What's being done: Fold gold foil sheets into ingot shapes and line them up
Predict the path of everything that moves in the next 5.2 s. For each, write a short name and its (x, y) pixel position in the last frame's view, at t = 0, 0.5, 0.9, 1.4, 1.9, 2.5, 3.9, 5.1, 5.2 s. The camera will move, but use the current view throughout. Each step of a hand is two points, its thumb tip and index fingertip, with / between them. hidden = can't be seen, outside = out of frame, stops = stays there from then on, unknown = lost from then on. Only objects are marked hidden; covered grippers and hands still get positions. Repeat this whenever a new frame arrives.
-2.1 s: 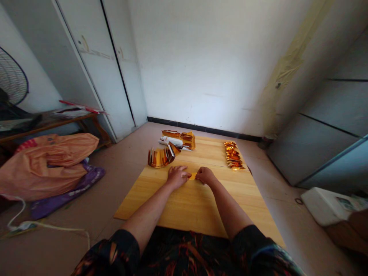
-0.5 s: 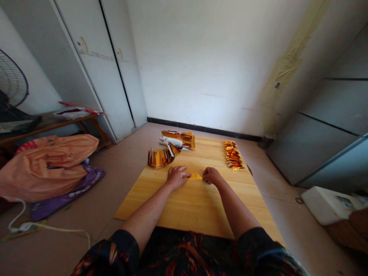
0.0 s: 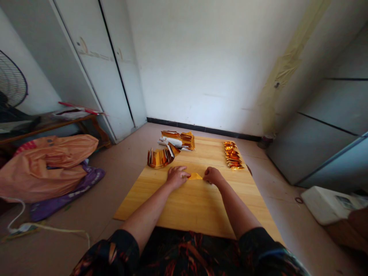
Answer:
folded gold foil ingot: (195, 176) (192, 176) (194, 177) (189, 178) (187, 178) (188, 177) (194, 180) (192, 174) (193, 175)
right hand: (204, 180)/(204, 176) (197, 176)/(195, 175) (200, 176)/(197, 175) (191, 176)/(189, 174) (187, 180)/(189, 175) (191, 176)/(189, 173) (201, 184)/(198, 185) (197, 176)/(196, 179) (197, 175)/(196, 179)

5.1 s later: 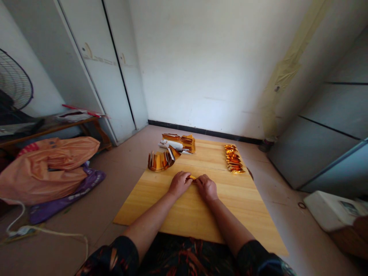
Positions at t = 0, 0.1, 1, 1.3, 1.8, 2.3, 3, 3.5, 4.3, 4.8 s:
folded gold foil ingot: (193, 178) (194, 178) (192, 180) (193, 178) (194, 178) (198, 179) (239, 177) (242, 177) (238, 174) (238, 174)
left hand: (191, 180)/(193, 176) (191, 181)/(194, 175) (192, 182)/(193, 172) (190, 181)/(193, 173) (190, 182)/(192, 170) (192, 184)/(194, 169) (196, 187)/(199, 171) stops
right hand: (197, 179)/(197, 183) (198, 179)/(197, 183) (198, 178)/(197, 181) (199, 179)/(198, 177) (200, 180)/(199, 177) (206, 180)/(204, 180) (247, 178)/(245, 179) (249, 177)/(247, 178) (245, 174)/(243, 174) (236, 175)/(242, 170)

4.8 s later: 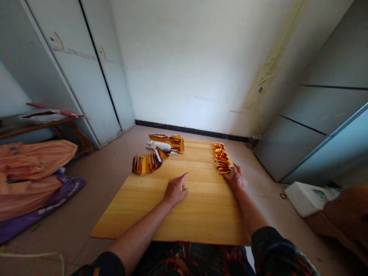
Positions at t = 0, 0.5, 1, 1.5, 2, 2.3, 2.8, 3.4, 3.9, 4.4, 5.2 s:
gold foil sheet with white back: hidden hidden hidden hidden (149, 161) (149, 161) (147, 159) (175, 172) (179, 181) (184, 188) (187, 187)
left hand: (184, 188)/(188, 173) (184, 188)/(188, 174) (176, 179)/(180, 176) (153, 167)/(150, 165) (151, 170)/(153, 169) (152, 169)/(154, 171) (151, 165)/(152, 168) (172, 175)/(173, 170) (170, 180)/(167, 180) (175, 194)/(177, 178) (181, 196)/(184, 197)
right hand: (224, 173)/(229, 168) (223, 172)/(230, 168) (191, 188)/(189, 186) (180, 192)/(181, 195) (180, 192)/(181, 195) (180, 192)/(181, 195) (180, 192)/(181, 195) (183, 176)/(181, 172) (189, 180)/(190, 177) (193, 177)/(190, 172) (188, 193)/(186, 185)

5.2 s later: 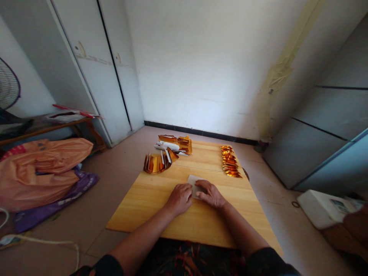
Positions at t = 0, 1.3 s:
left hand: (189, 197)/(192, 197) (193, 186)/(193, 179)
right hand: (196, 193)/(194, 186) (204, 186)/(205, 186)

